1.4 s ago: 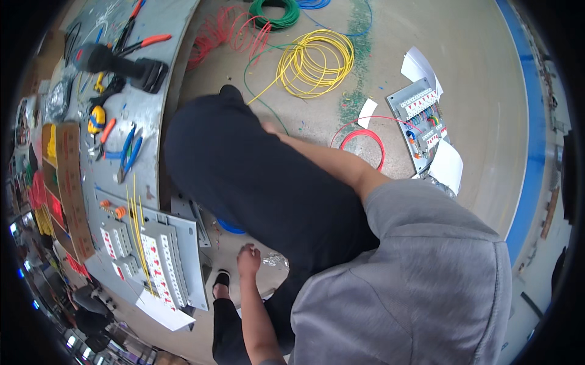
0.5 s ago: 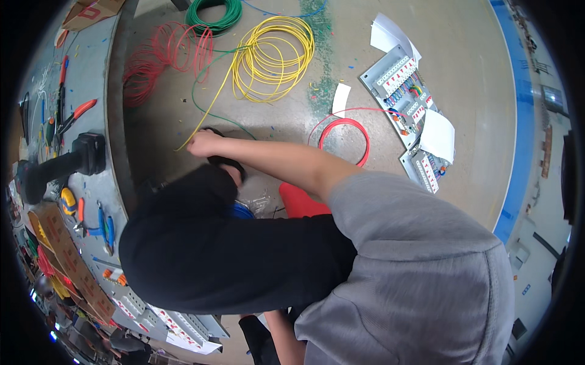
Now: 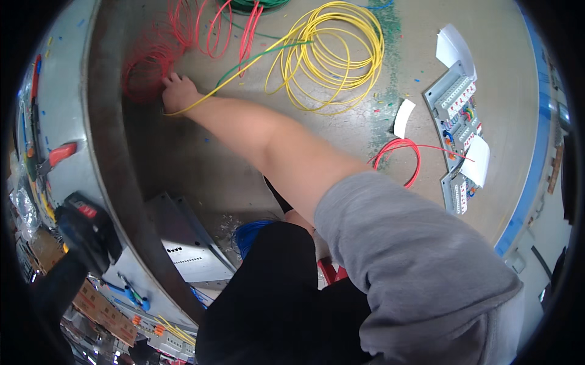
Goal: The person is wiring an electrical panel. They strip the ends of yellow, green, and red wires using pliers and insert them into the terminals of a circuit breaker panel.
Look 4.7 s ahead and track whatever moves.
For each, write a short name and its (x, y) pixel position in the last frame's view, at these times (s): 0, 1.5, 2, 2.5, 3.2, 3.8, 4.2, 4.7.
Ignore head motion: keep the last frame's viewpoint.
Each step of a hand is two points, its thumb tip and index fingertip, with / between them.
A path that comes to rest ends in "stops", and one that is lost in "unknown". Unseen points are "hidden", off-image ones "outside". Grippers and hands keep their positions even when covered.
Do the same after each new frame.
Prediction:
loosely looped green wire: hidden (226, 202) (268, 148) hidden outside outside outside outside
left hand: (311, 294)/(297, 286) (325, 315)/(310, 312) (356, 336)/(342, 342) outside outside outside outside outside
right hand: (172, 106)/(172, 94) (242, 202)/(250, 201) (264, 188)/(259, 195) outside outside outside outside (380, 364)/(367, 360)

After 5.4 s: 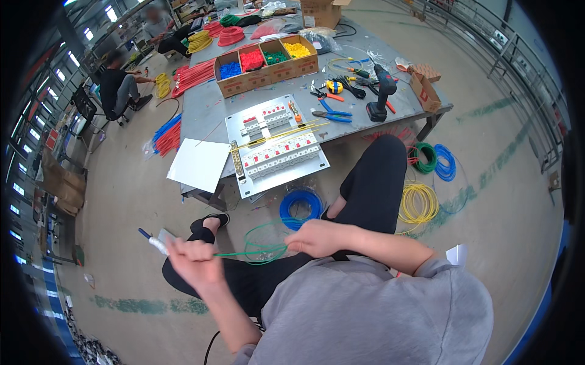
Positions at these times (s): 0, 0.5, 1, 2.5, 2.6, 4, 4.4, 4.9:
loosely looped green wire: (265, 245) (288, 224) (246, 223) (260, 184) (260, 184) (232, 216) (225, 207) (237, 203)
thin brown wire scrap: hidden hidden hidden (209, 133) (209, 133) (209, 133) (205, 140) (205, 144)
left hand: (166, 236)/(184, 256) (90, 277)/(109, 286) (163, 194)/(169, 210) (205, 160)/(217, 175) (206, 159)/(218, 175) (197, 182)/(210, 200) (193, 174)/(204, 192) (206, 160)/(216, 180)
right hand: (290, 248)/(297, 247) (305, 205)/(313, 206) (332, 193)/(332, 187) (284, 195)/(280, 195) (285, 195)/(281, 195) (211, 146)/(209, 145) (213, 136)/(212, 134) (218, 136)/(220, 133)

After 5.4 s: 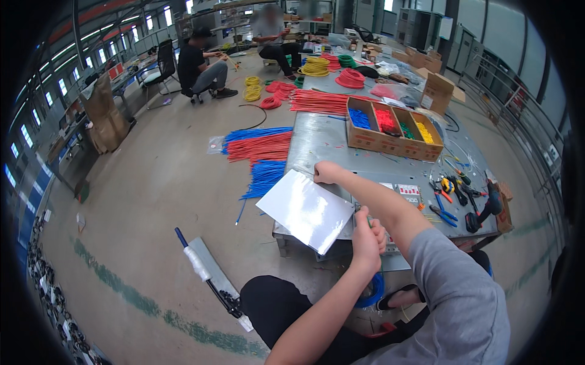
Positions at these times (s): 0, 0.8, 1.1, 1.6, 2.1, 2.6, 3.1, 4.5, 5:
loosely looped green wire: (373, 278) (352, 226) (363, 256) (382, 268) (431, 292) (437, 288) (430, 295) (398, 307) (392, 313)
thin brown wire scrap: (309, 174) (280, 161) (282, 157) (390, 215) (443, 254) hidden hidden hidden hidden
left hand: (362, 206)/(366, 234) (339, 208)/(346, 234) (334, 204)/(344, 229) (376, 216)/(385, 221) (437, 252)/(442, 256) (446, 241)/(444, 267) (438, 252)/(435, 271) (406, 310)/(406, 304) (393, 312)/(392, 307)
right hand: (316, 178)/(318, 175) (283, 163)/(285, 161) (282, 159)/(285, 158) (400, 220)/(399, 215) (435, 273)/(428, 266) (427, 292)/(419, 301) (423, 299)/(415, 300) (387, 314)/(384, 319) (387, 313)/(383, 317)

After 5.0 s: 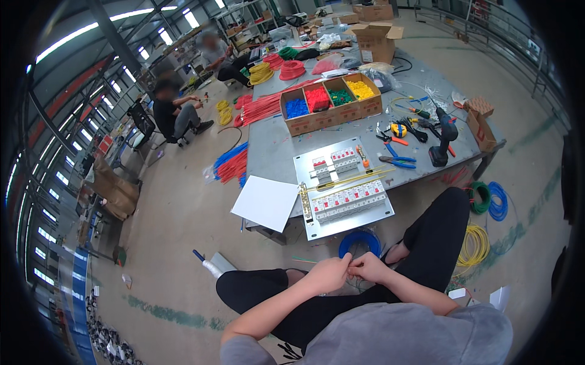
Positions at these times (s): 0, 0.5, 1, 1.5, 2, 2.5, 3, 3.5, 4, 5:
loosely looped green wire: (351, 270) (350, 251) (375, 221) (400, 203) (390, 212) (386, 195) (352, 108) (349, 127) (350, 124) (350, 118)
left hand: (347, 269)/(346, 264) (340, 245)/(344, 240) (326, 205)/(325, 205) (298, 194)/(297, 196) (248, 201)/(245, 205) (244, 202)/(244, 204) (292, 168)/(292, 169) (320, 169)/(319, 169) (318, 185)/(318, 187) (318, 189)/(317, 191)
right hand: (348, 271)/(347, 274) (355, 253)/(353, 255) (396, 217)/(399, 217) (423, 185)/(431, 187) (426, 196)/(426, 203) (414, 135)/(415, 138) (395, 69)/(390, 68) (339, 161)/(338, 161) (349, 145)/(349, 145) (338, 150)/(339, 148)

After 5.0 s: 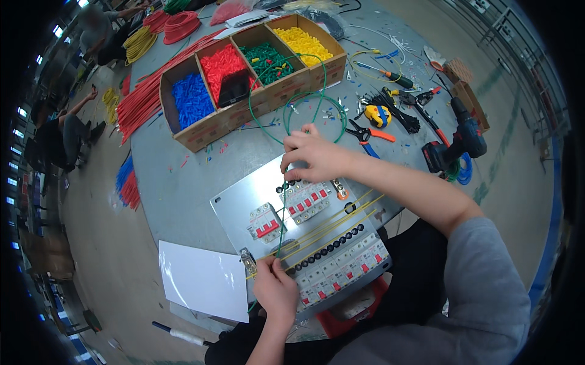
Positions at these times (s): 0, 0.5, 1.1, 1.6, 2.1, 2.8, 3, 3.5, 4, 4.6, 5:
loosely looped green wire: (302, 109) (303, 114) (303, 112) (302, 114) (305, 115) (271, 154) (260, 158) (255, 151) (274, 150) (282, 163) (282, 163)
short green wire piece: hidden hidden hidden hidden hidden hidden hidden hidden hidden (229, 297) (259, 282)
blue-handled cutting pliers: (388, 177) (388, 177) (388, 177) (388, 177) (388, 177) (388, 177) (376, 171) (352, 203) (284, 240) (303, 229) (333, 251)
thin brown wire scrap: hidden hidden hidden hidden hidden hidden hidden hidden hidden (239, 329) (228, 320)
left hand: (276, 261)/(275, 263) (281, 260)/(279, 260) (283, 261)/(280, 261) (283, 261)/(280, 261) (282, 247)/(273, 239) (257, 273)/(256, 270) (251, 283)/(250, 277) (248, 274)/(250, 266) (260, 270)/(260, 262) (263, 274)/(263, 269) (323, 281)/(319, 277)
right hand: (289, 179)/(288, 173) (290, 177)/(288, 173) (288, 179)/(286, 180) (290, 174)/(289, 176) (298, 224)/(290, 224) (390, 171)/(390, 159) (387, 180)/(387, 158) (345, 212)/(342, 198) (304, 251)/(286, 226) (295, 254)/(311, 237) (323, 268)/(330, 271)

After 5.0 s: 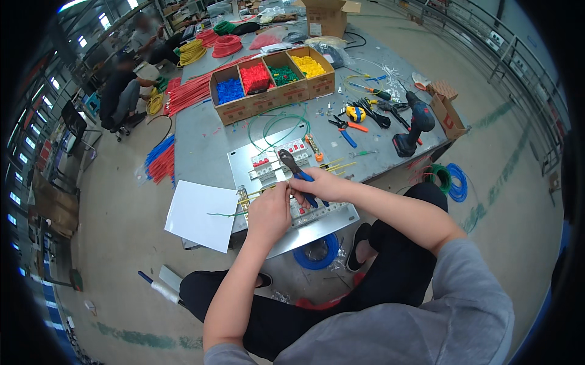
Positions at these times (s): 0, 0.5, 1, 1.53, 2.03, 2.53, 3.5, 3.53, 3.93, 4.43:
loosely looped green wire: (279, 132) (279, 132) (279, 132) (279, 132) (281, 124) (350, 74) (361, 164) (362, 166) (362, 182) (362, 182)
short green wire piece: (245, 212) (292, 180) (297, 189) stops
blue-handled cutting pliers: (299, 173) (349, 141) (354, 150) stops
thin brown wire scrap: (211, 219) (206, 214) (196, 229) (201, 212) (199, 215) (204, 220) (213, 227) (209, 233) (210, 228) (198, 239)
left hand: (288, 192)/(286, 190) (239, 192)/(238, 191) (215, 198)/(213, 197) (231, 170)/(230, 172) (223, 168)/(223, 171) (192, 174)/(193, 175) (195, 181)/(195, 183) (191, 187)/(191, 189) (199, 193)/(199, 195) (184, 203)/(185, 207)
right hand: (290, 183)/(297, 193) (341, 148)/(343, 154) (356, 157)/(364, 149) (319, 130)/(305, 123) (314, 114)/(308, 110) (392, 67)/(385, 68) (376, 222)/(377, 223) (373, 226)/(377, 226) (366, 254)/(367, 248) (369, 248)/(367, 245)

